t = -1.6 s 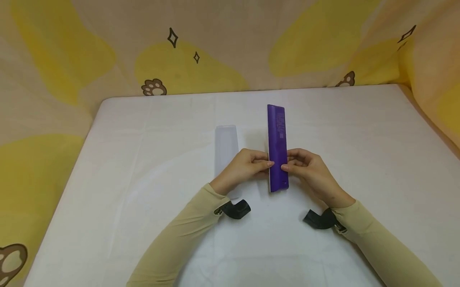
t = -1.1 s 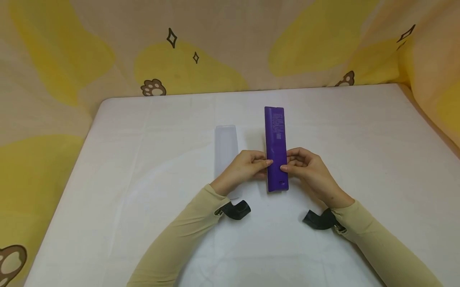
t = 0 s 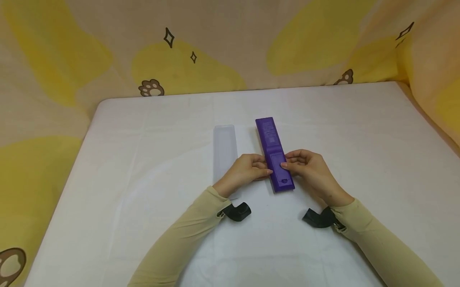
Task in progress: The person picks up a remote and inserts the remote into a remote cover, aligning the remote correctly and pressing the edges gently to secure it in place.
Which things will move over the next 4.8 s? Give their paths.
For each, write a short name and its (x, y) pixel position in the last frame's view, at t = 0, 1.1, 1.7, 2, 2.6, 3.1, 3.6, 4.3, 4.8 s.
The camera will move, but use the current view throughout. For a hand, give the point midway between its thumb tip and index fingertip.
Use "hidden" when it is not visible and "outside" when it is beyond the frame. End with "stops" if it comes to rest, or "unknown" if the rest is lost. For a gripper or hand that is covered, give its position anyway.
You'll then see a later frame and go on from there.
left hand: (268, 168) (269, 164) (272, 171) (272, 170) (271, 168) (263, 162) (220, 156) (208, 165) (216, 170)
right hand: (282, 161) (284, 164) (285, 162) (285, 162) (285, 162) (282, 159) (260, 163) (237, 171) (237, 170)

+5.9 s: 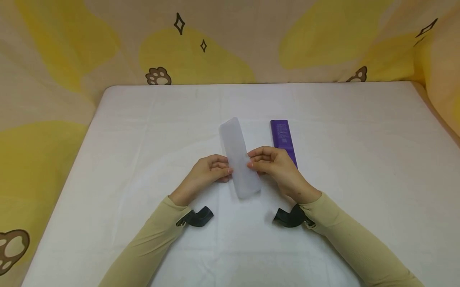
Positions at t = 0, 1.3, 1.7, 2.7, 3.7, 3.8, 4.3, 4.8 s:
translucent silicone remote cover: (240, 158) (231, 166) (233, 168) stops
right hand: (246, 162) (242, 166) (246, 161) (244, 165) (290, 154) (293, 155) (291, 160) (289, 163)

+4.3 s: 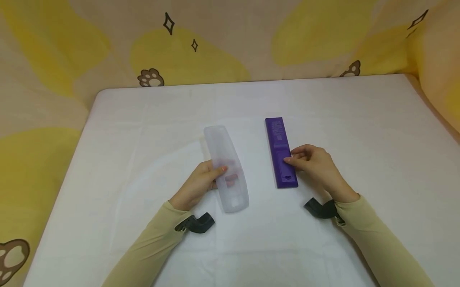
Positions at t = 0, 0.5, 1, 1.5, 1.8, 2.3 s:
translucent silicone remote cover: (227, 168) (228, 169) (227, 169) (227, 169) (227, 169) (227, 159)
left hand: (226, 166) (227, 166) (226, 166) (226, 166) (226, 167) (226, 155)

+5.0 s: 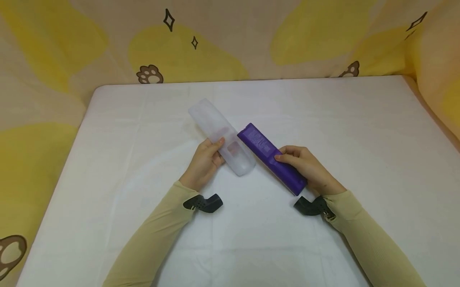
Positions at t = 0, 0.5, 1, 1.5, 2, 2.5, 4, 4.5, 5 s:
white and purple remote control: (272, 158) (267, 165) (267, 166) (268, 165) (267, 167) (266, 170) (263, 165) (262, 164) (259, 164)
translucent silicone remote cover: (223, 137) (219, 136) (219, 135) (219, 135) (218, 133) (220, 132) (215, 125) stops
right hand: (272, 159) (267, 165) (266, 167) (266, 167) (265, 168) (265, 171) (263, 166) stops

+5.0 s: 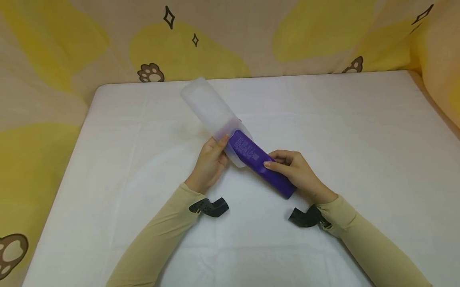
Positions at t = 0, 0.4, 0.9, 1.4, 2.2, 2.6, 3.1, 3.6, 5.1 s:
white and purple remote control: (261, 163) (259, 164) (258, 164) (256, 164) (249, 165) (249, 165) (250, 165) (251, 164) (241, 157)
translucent silicone remote cover: (218, 122) (220, 122) (221, 122) (225, 124) (221, 127) (222, 126) (224, 126) (227, 128) (222, 123)
right hand: (262, 164) (260, 166) (258, 166) (257, 165) (252, 168) (251, 169) (252, 168) (253, 167) (248, 174)

